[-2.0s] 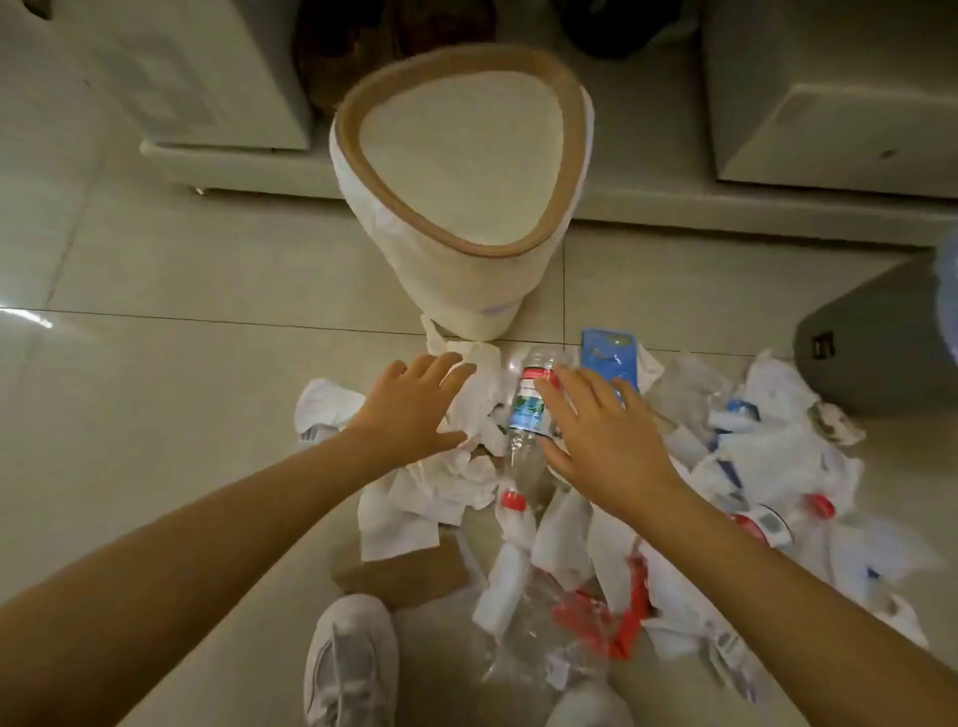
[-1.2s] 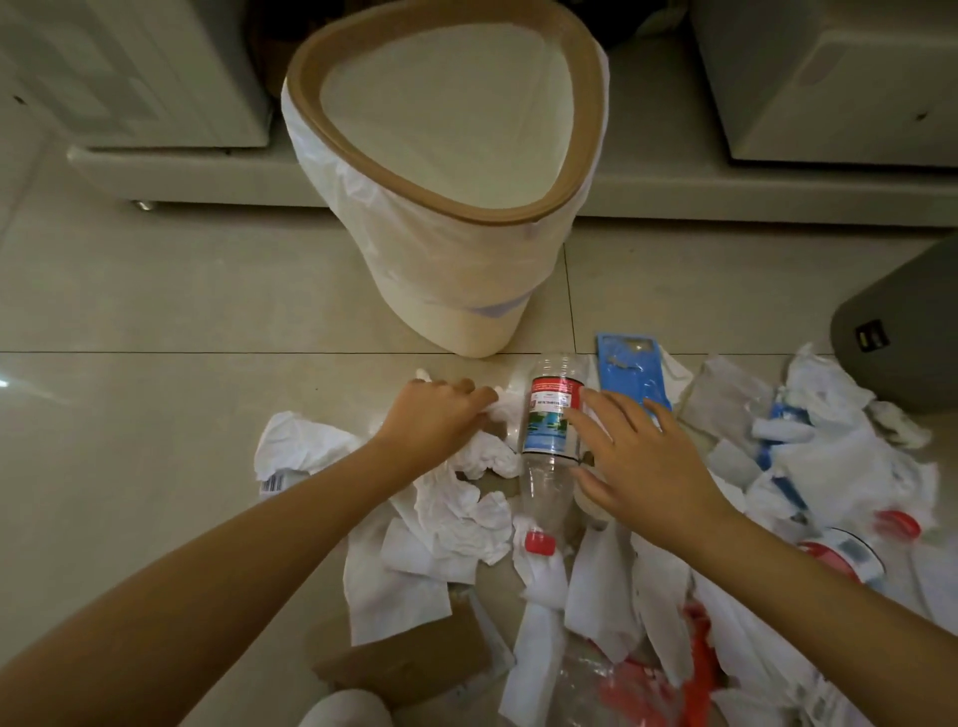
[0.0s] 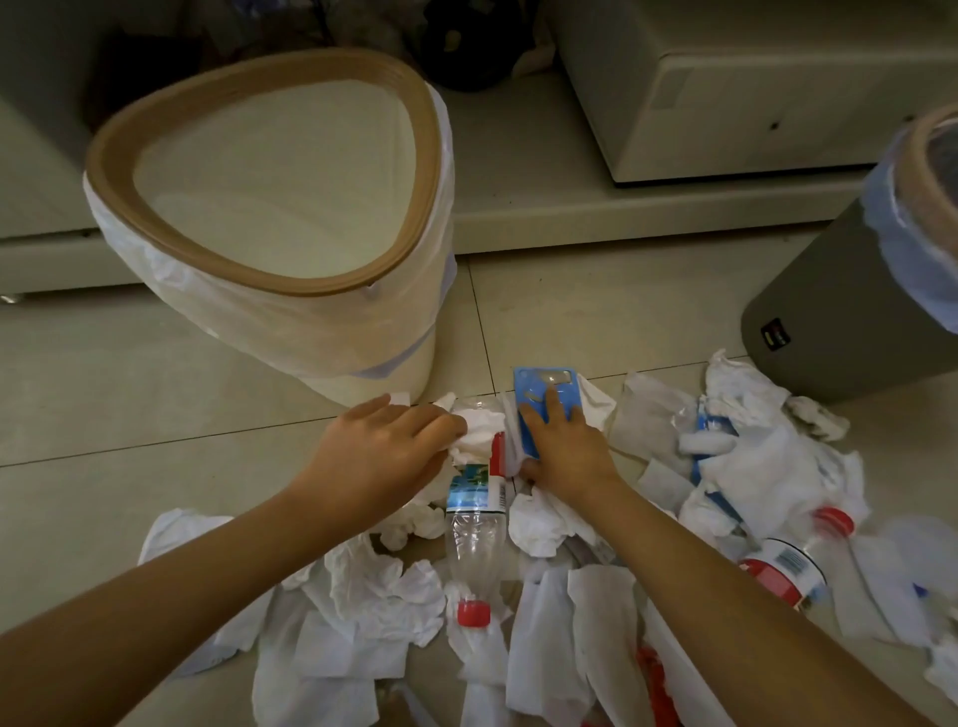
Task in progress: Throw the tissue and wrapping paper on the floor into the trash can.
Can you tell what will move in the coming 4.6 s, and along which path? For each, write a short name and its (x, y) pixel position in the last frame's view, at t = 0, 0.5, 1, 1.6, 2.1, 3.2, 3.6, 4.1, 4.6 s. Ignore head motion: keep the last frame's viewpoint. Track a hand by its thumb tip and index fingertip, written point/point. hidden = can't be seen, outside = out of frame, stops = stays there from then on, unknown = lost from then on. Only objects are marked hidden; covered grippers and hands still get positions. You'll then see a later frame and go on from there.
crumpled white tissue: (470, 427) (455, 436) (376, 280) (286, 116) hidden hidden hidden hidden hidden
blue plastic wrapper with tissue: (545, 402) (536, 401) (481, 264) outside (274, 259) hidden hidden hidden hidden
white tissue wad: (542, 520) (542, 520) (542, 520) (542, 520) (542, 520) (542, 520) (542, 520) (569, 470) (551, 472)
left hand: (441, 446)/(452, 431) (415, 458)/(432, 437) (311, 330)/(328, 271) (250, 152)/(273, 109) (214, 212)/(222, 156) (554, 532)/(599, 428) (559, 511)/(601, 452) (532, 446)/(556, 440) (520, 454)/(546, 432)
right hand: (526, 457)/(526, 397) (574, 454)/(544, 422) (588, 298)/(510, 233) outside (338, 219)/(309, 148) (626, 506)/(629, 448) (634, 511)/(637, 450) (631, 486)/(635, 442) (583, 442)/(615, 386)

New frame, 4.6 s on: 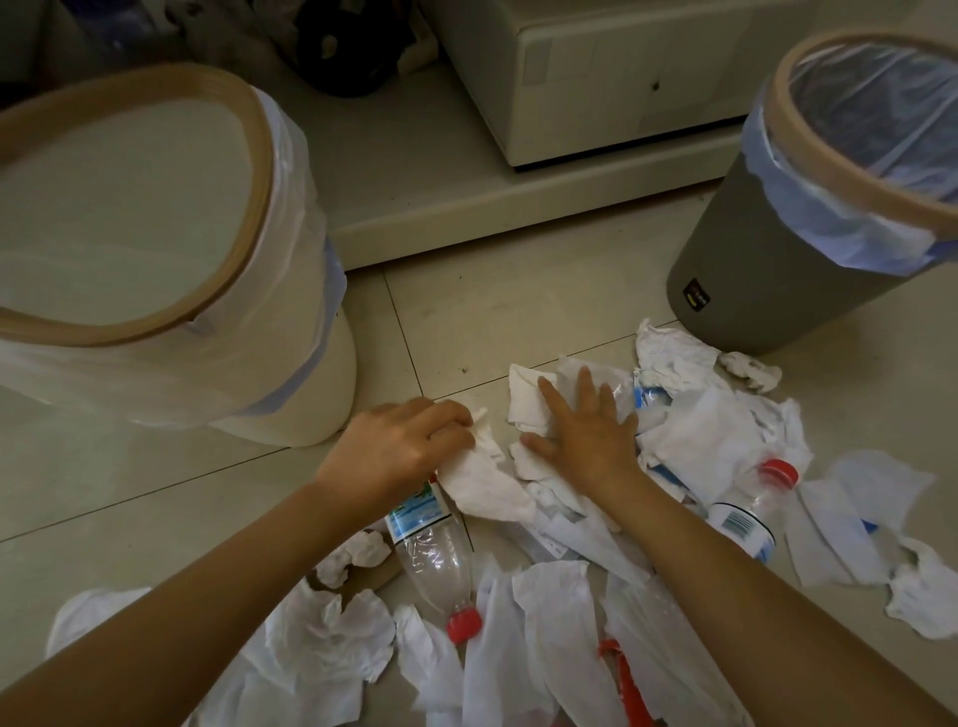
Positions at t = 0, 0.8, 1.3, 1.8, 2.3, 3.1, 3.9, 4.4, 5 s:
white tissue wad: (479, 477) (467, 498) (413, 475) (172, 232) hidden hidden hidden hidden hidden
folded white tissue and thin wrapper: (557, 394) (522, 428) (474, 412) (299, 179) (260, 196) hidden hidden hidden hidden
bunch of packaging scraps and tissue: (542, 540) (542, 540) (542, 540) (542, 540) (542, 540) (542, 540) (542, 540) (572, 520) (572, 518)
left hand: (443, 465)/(464, 438) (441, 463)/(458, 458) (355, 459)/(393, 439) outside outside/(18, 108) (395, 442)/(403, 371) (478, 489)/(468, 423) (565, 525)/(571, 448) (562, 526)/(564, 466)
right hand: (519, 437)/(545, 374) (524, 484)/(509, 444) (489, 442)/(474, 403) (174, 166)/(150, 102) (112, 209)/(90, 168) (443, 465)/(432, 394) (578, 584)/(575, 508) (578, 557)/(591, 483) (567, 588)/(588, 488)

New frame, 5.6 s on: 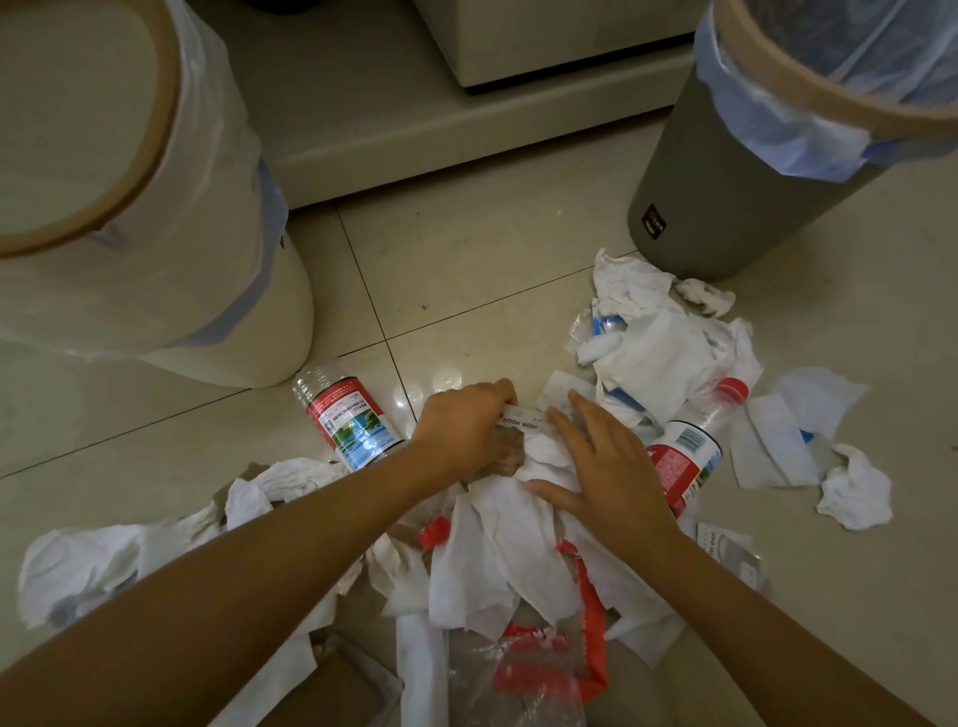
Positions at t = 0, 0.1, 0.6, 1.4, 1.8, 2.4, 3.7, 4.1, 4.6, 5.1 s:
bunch of packaging scraps and tissue: (527, 435) (520, 423) (505, 374) (438, 337) (248, 188) outside hidden hidden hidden hidden
folded white tissue strip: hidden (550, 452) (550, 452) (486, 383) hidden hidden hidden hidden hidden hidden
large white tissue: (662, 360) (662, 360) (662, 360) (662, 360) (662, 360) (662, 360) (662, 360) (662, 360) (662, 360) (641, 344)
left hand: (515, 437)/(510, 398) (506, 419)/(504, 381) (480, 381)/(477, 344) (393, 352)/(393, 308) (172, 241)/(179, 144) outside (527, 377)/(584, 283) (634, 379)/(653, 299) (672, 359)/(665, 269) (628, 325)/(620, 309)
right hand: (524, 472)/(551, 412) (527, 460)/(552, 405) (556, 460)/(549, 368) (550, 437)/(509, 378) (420, 263)/(360, 170) outside (658, 451)/(653, 372) (700, 452)/(719, 393) (674, 367)/(711, 292) (643, 378)/(672, 298)

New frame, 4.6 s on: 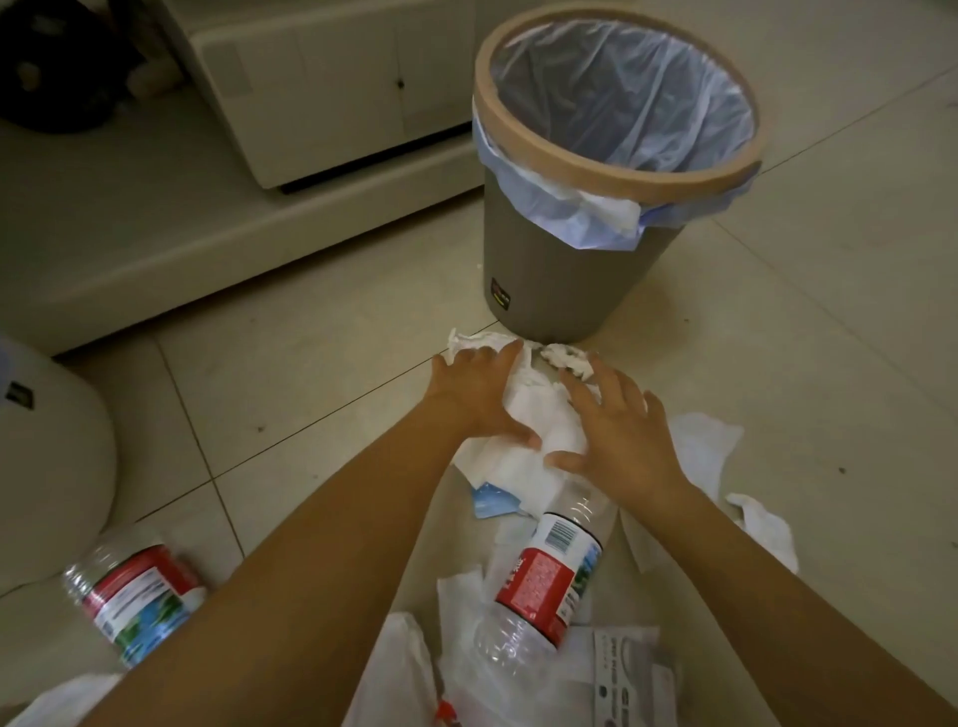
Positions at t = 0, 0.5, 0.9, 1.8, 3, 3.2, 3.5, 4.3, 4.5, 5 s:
large white tissue: (527, 432) (492, 437) (459, 437) (331, 396) outside outside outside outside outside hidden
left hand: (540, 439)/(519, 341) (485, 412)/(475, 394) (431, 412)/(441, 407) (251, 414)/(278, 394) unknown
right hand: (541, 450)/(563, 362) (515, 465)/(533, 370) (501, 435)/(492, 399) (425, 414)/(413, 380) unknown

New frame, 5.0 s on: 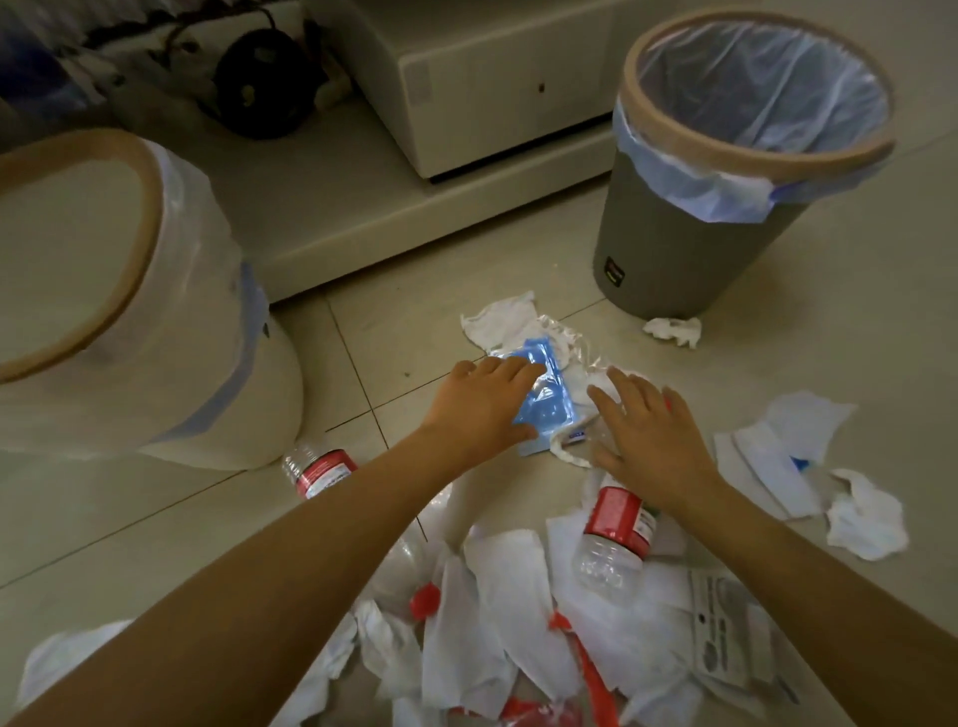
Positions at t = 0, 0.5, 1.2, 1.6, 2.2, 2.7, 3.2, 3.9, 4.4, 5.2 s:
blue blister pack with tissues: (542, 393) (542, 393) (535, 395) (540, 403) (531, 409) (534, 404) (590, 417) (675, 427) (680, 432) (577, 414)
small crumpled tissue: (674, 330) (674, 330) (674, 330) (674, 330) (674, 330) (675, 326) (676, 351) (758, 451) (741, 472) (704, 385)
flat white tissue sheet: (808, 424) (808, 424) (808, 424) (808, 424) (808, 424) (808, 424) (808, 424) (808, 424) (778, 426) (720, 341)
left hand: (536, 422)/(542, 359) (543, 406)/(538, 331) (538, 390)/(518, 317) (545, 402)/(529, 337) (540, 395)/(529, 354) (538, 385)/(507, 356) (603, 392)/(591, 357) (623, 452)/(684, 417) (650, 451)/(696, 430) (567, 407)/(608, 384)
right hand: (595, 454)/(600, 399) (569, 416)/(582, 349) (573, 432)/(575, 356) (582, 431)/(578, 350) (579, 432)/(570, 349) (642, 374)/(660, 325) (686, 372)/(682, 367) (757, 488)/(772, 441) (742, 487)/(742, 440) (716, 400)/(713, 364)

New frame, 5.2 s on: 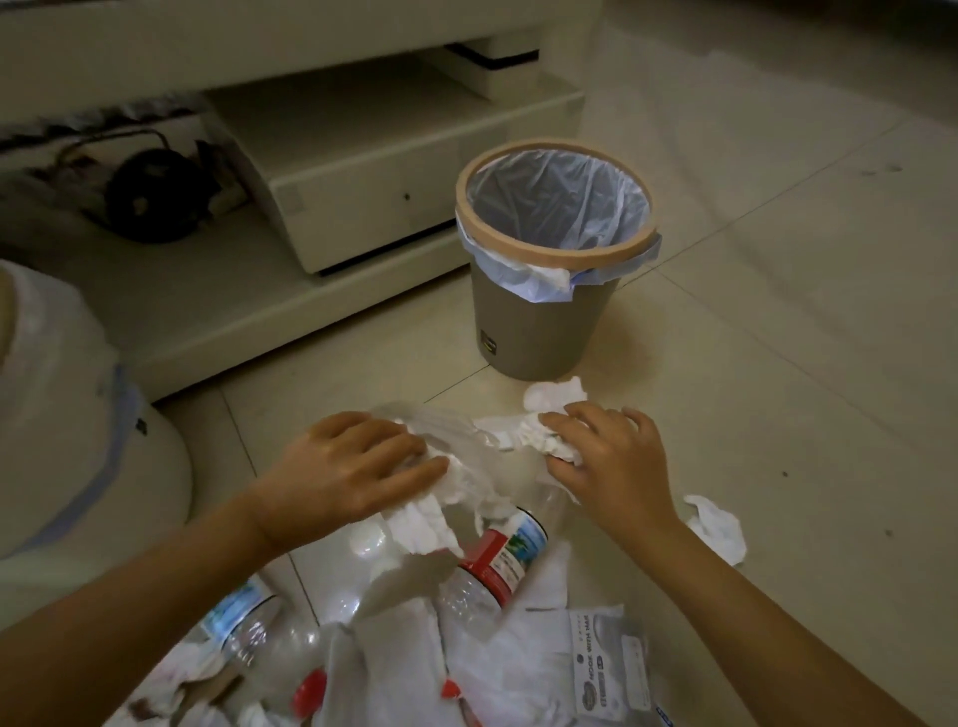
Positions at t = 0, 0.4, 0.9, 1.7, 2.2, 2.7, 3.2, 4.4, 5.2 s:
blue blister pack with tissues: (434, 477) (213, 416) outside outside outside outside outside outside hidden
small crumpled tissue: (545, 438) (299, 404) outside outside hidden hidden hidden hidden hidden
flat white tissue sheet: (554, 399) (333, 328) outside hidden hidden outside outside outside hidden
large crumpled white tissue: hidden hidden hidden hidden hidden outside outside (5, 712) outside
left hand: (411, 473)/(442, 448) (77, 438)/(137, 389) outside outside outside outside outside/(33, 708) outside outside
right hand: (553, 449)/(550, 419) (336, 412)/(323, 362) outside outside outside (50, 723)/(33, 634) outside/(90, 713) (128, 700)/(56, 675) outside

